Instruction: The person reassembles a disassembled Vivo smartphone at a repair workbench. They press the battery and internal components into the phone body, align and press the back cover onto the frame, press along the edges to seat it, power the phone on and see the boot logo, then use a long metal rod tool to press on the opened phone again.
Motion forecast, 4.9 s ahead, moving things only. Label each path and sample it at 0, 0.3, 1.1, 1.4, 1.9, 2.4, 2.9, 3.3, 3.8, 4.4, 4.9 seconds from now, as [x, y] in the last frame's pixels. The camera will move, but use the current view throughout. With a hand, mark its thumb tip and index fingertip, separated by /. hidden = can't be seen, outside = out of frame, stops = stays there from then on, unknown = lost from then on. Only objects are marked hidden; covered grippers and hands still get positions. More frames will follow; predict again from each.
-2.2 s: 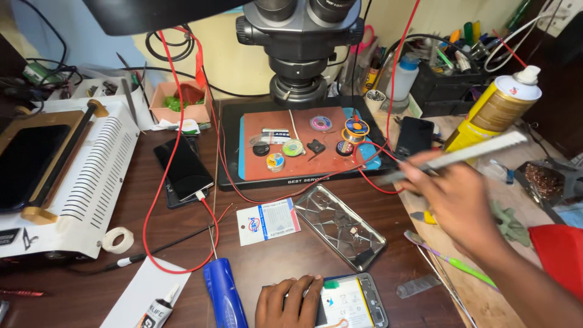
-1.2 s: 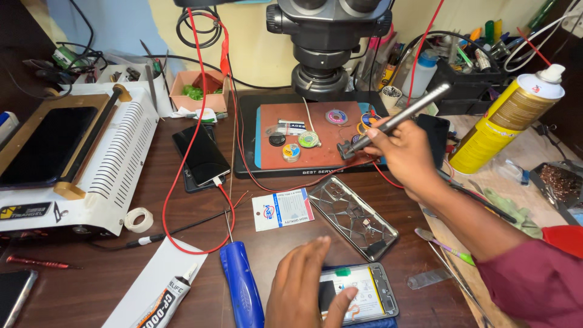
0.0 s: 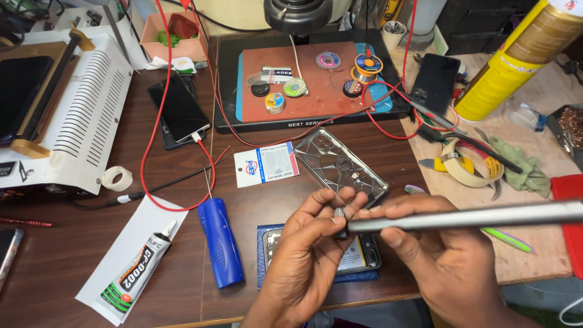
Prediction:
silver electric screwdriver: [474, 218] [472, 244] [470, 252] [478, 254] [506, 256] [557, 264] outside outside outside [441, 176] [447, 200]
small black magnet block: [340, 223] [339, 231] [337, 232] [342, 232] [362, 234] [403, 236] [434, 238] [443, 214] hidden hidden hidden
left hand: [335, 215]/[336, 192] [337, 233]/[330, 192] [338, 238]/[326, 192] [345, 240]/[332, 193] [369, 240]/[355, 194] [420, 245]/[405, 195] [460, 245]/[443, 197] [463, 219]/[447, 185] [526, 195]/[503, 159] [317, 269]/[310, 237] [309, 248]/[304, 230]
right hand: [388, 234]/[390, 213] [405, 248]/[413, 231] [411, 250]/[419, 236] [417, 255]/[423, 240] [440, 255]/[444, 240] [489, 261]/[490, 246] [528, 270]/[530, 255] outside outside [390, 184]/[396, 172] [421, 204]/[415, 193]

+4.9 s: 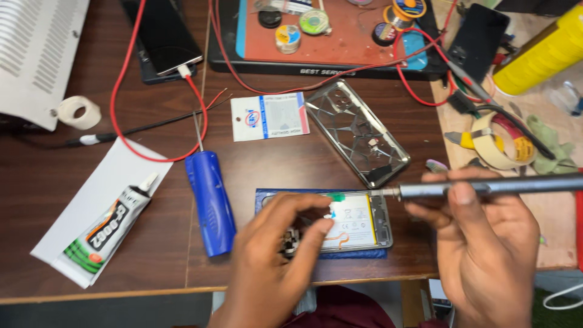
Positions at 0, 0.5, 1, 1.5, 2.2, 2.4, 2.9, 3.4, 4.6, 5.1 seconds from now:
silver electric screwdriver: [492, 187] [468, 213] [463, 232] [420, 197] [378, 158] [375, 156] [377, 156] [378, 160] [374, 166] [373, 167]
left hand: [326, 225]/[322, 204] [347, 239]/[345, 227] [336, 240]/[333, 232] [292, 248]/[279, 209] [302, 251]/[283, 209] stops
right hand: [459, 188]/[451, 173] [440, 220]/[431, 202] [424, 233]/[429, 220] [374, 200]/[384, 186] [326, 181]/[331, 166] [326, 180]/[332, 165] [327, 178]/[332, 164] [327, 181]/[332, 166] [322, 183]/[330, 168] [323, 184]/[331, 167]

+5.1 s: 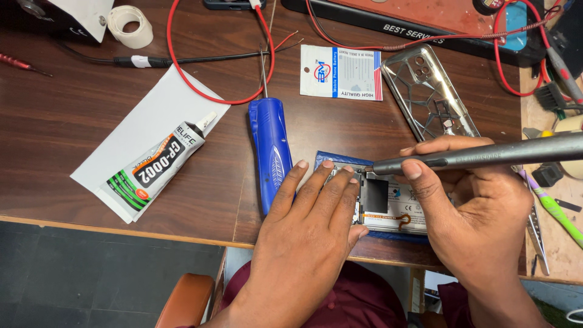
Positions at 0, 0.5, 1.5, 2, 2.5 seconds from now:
silver electric screwdriver: [481, 156] [479, 155] [471, 140] [461, 135] [466, 139]
right hand: [409, 165]/[422, 147] [404, 165]/[417, 148] [387, 164]/[398, 149] stops

